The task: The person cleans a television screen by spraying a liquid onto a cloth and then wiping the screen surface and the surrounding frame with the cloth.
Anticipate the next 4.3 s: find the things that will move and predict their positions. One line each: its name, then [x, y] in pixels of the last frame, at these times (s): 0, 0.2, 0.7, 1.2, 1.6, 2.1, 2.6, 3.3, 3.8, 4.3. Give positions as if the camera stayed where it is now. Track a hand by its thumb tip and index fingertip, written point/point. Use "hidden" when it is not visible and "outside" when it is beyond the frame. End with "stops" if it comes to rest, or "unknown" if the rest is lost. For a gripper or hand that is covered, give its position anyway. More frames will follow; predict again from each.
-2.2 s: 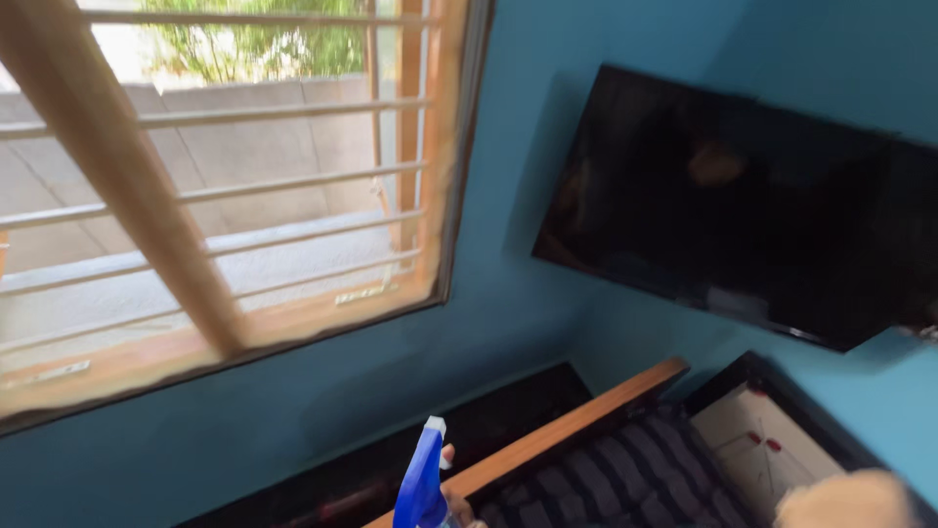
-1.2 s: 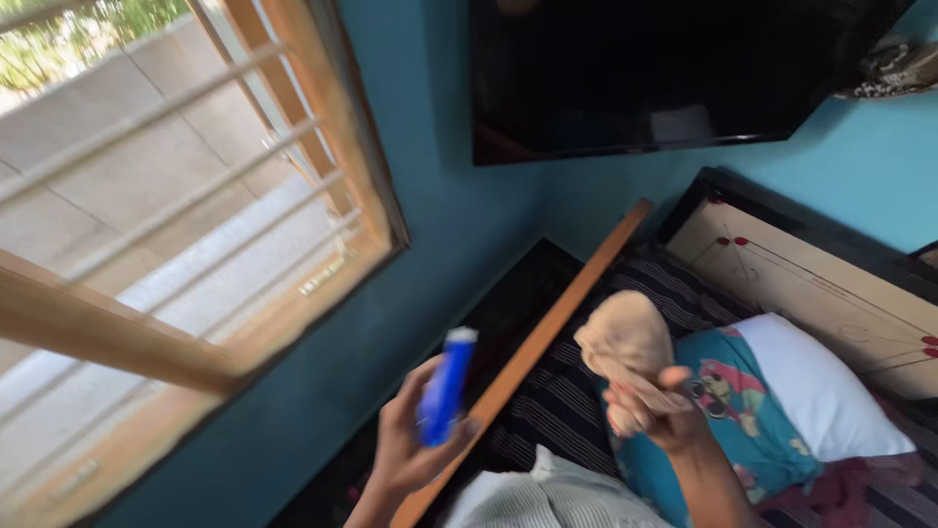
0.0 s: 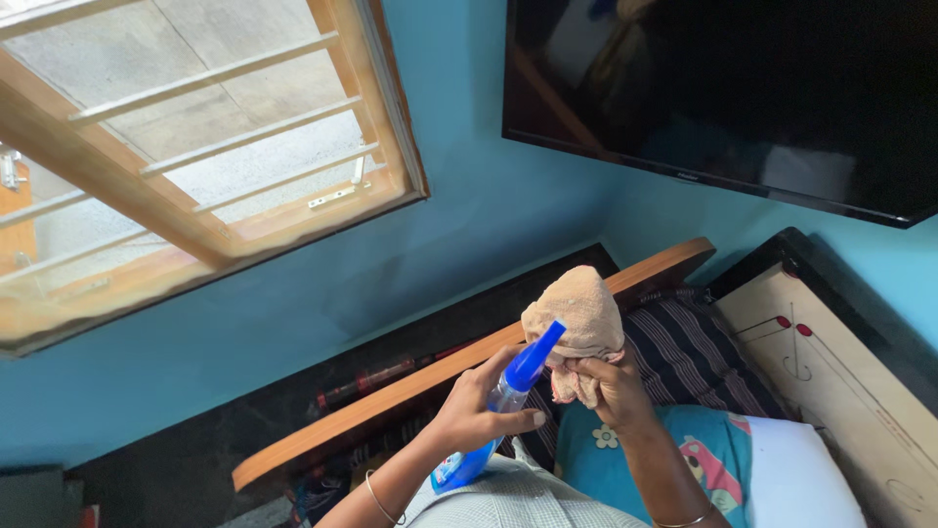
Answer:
blue spray bottle: [498, 408] [469, 388] [459, 399] [462, 397] [466, 395] [465, 394] [465, 391] [455, 382] [465, 371] [519, 371]
beige cleaning cloth: [577, 323] [554, 313] [536, 307] [540, 315] [542, 318] [541, 319] [540, 315] [545, 319] [557, 330] [576, 343]
left hand: [537, 423]/[534, 354] [506, 400]/[502, 346] [493, 417]/[495, 360] [499, 416]/[498, 357] [504, 417]/[500, 356] [504, 417]/[498, 357] [503, 415]/[497, 357] [499, 397]/[482, 348] [507, 396]/[484, 321] [551, 389]/[539, 337]
right hand: [579, 363]/[573, 334] [553, 352]/[548, 330] [535, 344]/[534, 321] [538, 351]/[539, 327] [536, 353]/[533, 333] [536, 355]/[536, 331] [539, 352]/[536, 332] [543, 351]/[542, 334] [550, 363]/[548, 349] [570, 371]/[557, 354]

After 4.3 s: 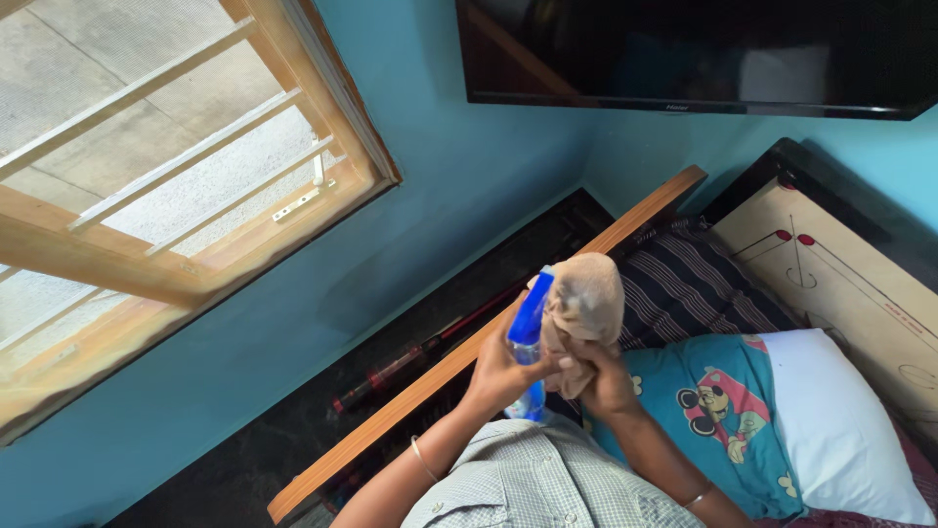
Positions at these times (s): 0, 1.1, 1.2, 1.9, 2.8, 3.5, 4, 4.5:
blue spray bottle: [528, 352] [494, 354] [499, 347] [534, 335] [505, 328] [652, 335] [752, 317] [775, 333]
beige cleaning cloth: [582, 311] [534, 330] [540, 321] [586, 310] [543, 291] [522, 266] [591, 288] [602, 276]
teal and white cartoon pillow: [747, 422] [736, 416] [742, 412] [838, 436] [846, 429] stops
left hand: [564, 364]/[542, 312] [523, 361]/[504, 326] [531, 354]/[514, 319] [568, 344]/[555, 305] [540, 332]/[526, 300] [513, 298]/[504, 272] [580, 312]/[563, 310] [595, 318]/[588, 318]
right hand: [580, 340]/[563, 324] [662, 417]/[678, 386] [674, 410]/[697, 390] [800, 371]/[807, 364] [515, 387]/[529, 324] [615, 354]/[644, 329] [723, 317]/[765, 312] [745, 317]/[767, 323]

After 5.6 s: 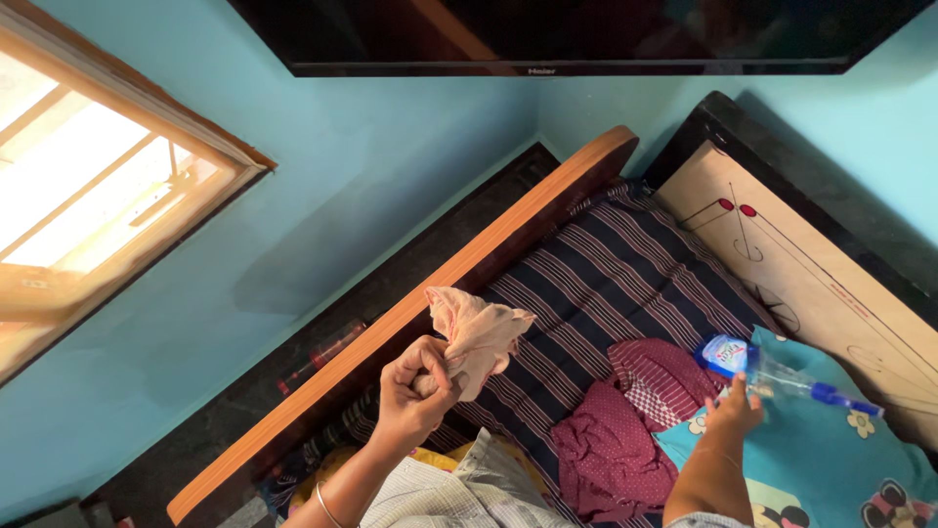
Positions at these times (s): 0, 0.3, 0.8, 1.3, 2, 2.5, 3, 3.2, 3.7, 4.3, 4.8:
blue spray bottle: [774, 375] [801, 402] [801, 402] [801, 402] [801, 402] [801, 402] hidden hidden hidden hidden hidden
beige cleaning cloth: [475, 337] [474, 338] [456, 354] [409, 378] [457, 394] [768, 395] [862, 191] outside outside outside [308, 98]
left hand: [461, 384]/[444, 387] [455, 387]/[437, 394] [410, 371]/[396, 370] [381, 422]/[387, 344] [413, 433]/[417, 372] [461, 371]/[467, 344] [405, 310]/[416, 299] [355, 248]/[366, 229] [240, 34]/[276, 18] [260, 23]/[293, 24] [163, 115]/[219, 63]
right hand: [745, 365]/[758, 390] [690, 355]/[705, 351] [500, 361]/[437, 352] [421, 432]/[432, 368] [480, 426]/[486, 389] [750, 396]/[722, 373] [885, 234]/[920, 184] outside outside outside [309, 141]/[268, 114]

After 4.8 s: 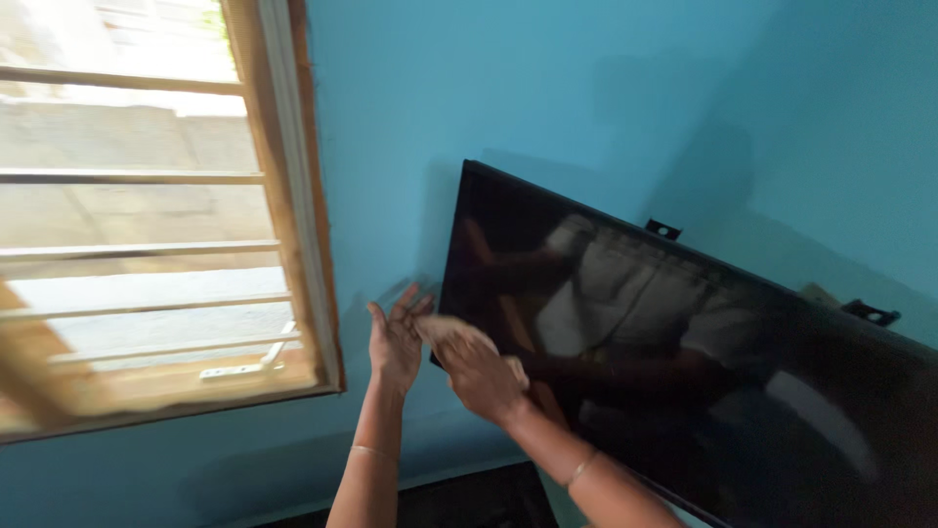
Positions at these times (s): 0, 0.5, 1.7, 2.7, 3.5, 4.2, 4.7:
beige cleaning cloth: [466, 345] [608, 320] [647, 257] [780, 297] [891, 383] [776, 486] [696, 446]
left hand: [369, 304]/[417, 286] [406, 360]/[432, 351] [445, 384]/[483, 379] [545, 445]/[540, 421] [538, 439]/[559, 438] [549, 444]/[565, 440] [580, 465]/[585, 454]
right hand: [448, 370]/[433, 339] [579, 337]/[577, 328] [595, 299]/[599, 260] [708, 333]/[734, 285] [810, 405]/[826, 369] [749, 488]/[740, 478] [664, 459]/[668, 442]

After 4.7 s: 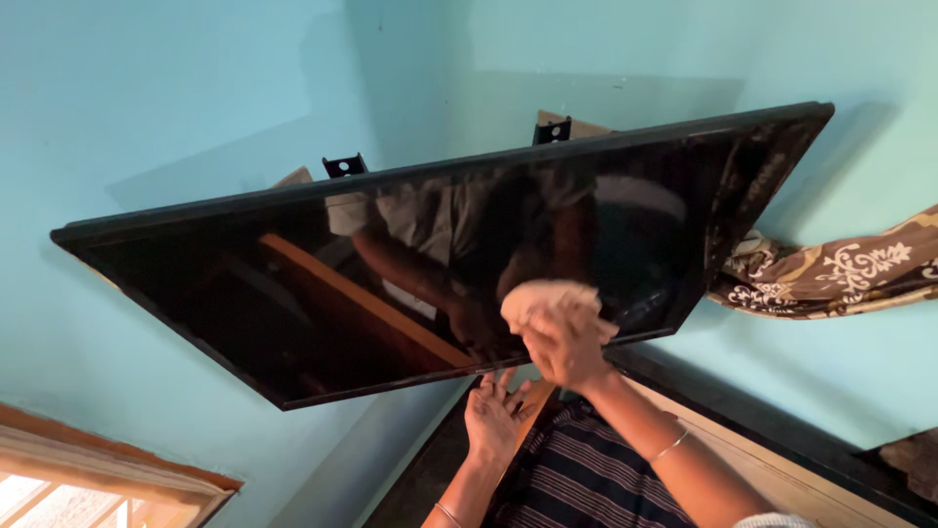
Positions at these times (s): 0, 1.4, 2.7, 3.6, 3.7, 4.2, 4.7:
beige cleaning cloth: [554, 309] [546, 310] [602, 131] [455, 156] [370, 173] [142, 226] [216, 284]
left hand: [489, 385]/[496, 365] [484, 380]/[502, 369] [472, 390]/[502, 377] [433, 388]/[443, 372] [399, 393]/[410, 375] [357, 399]/[382, 371] [311, 443]/[334, 412]
right hand: [536, 341]/[532, 322] [529, 339]/[527, 315] [600, 164]/[591, 154] [395, 134]/[427, 156] [295, 157]/[337, 159] [5, 233]/[64, 226] [170, 318]/[186, 306]

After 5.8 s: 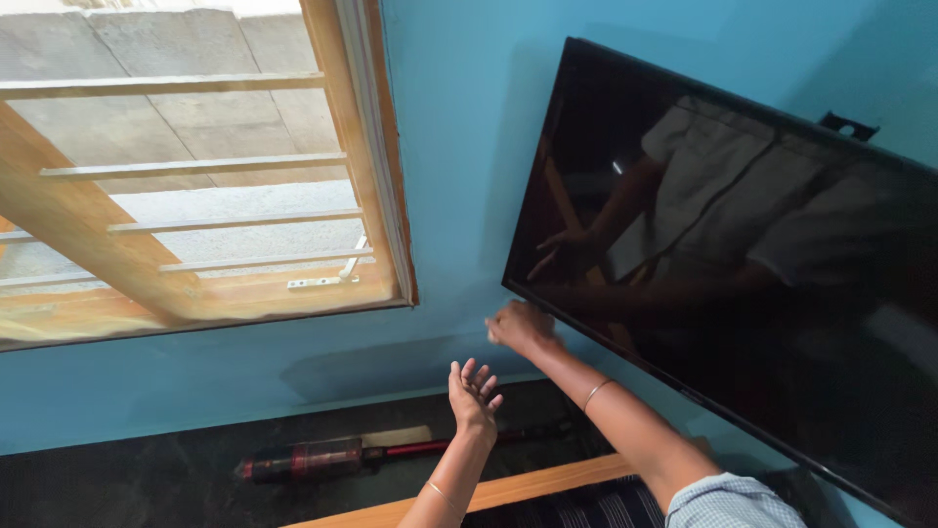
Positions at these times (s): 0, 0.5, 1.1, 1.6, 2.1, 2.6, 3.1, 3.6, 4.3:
beige cleaning cloth: [506, 323] [524, 305] [680, 432] outside [859, 491] [713, 421] [611, 344] [533, 293] [579, 378]
left hand: [454, 365]/[474, 358] [449, 377]/[469, 371] [516, 380]/[533, 381] [612, 393]/[628, 406] [595, 357]/[610, 360] [589, 354]/[615, 358] [527, 343]/[560, 341] [476, 352]/[500, 345] [486, 359]/[516, 354]
right hand: [497, 323]/[502, 326] [547, 284]/[531, 278] [714, 408]/[695, 392] outside [824, 473]/[903, 503] [676, 426]/[706, 410] [588, 366]/[606, 337] [517, 321]/[525, 287] [594, 345]/[566, 341]

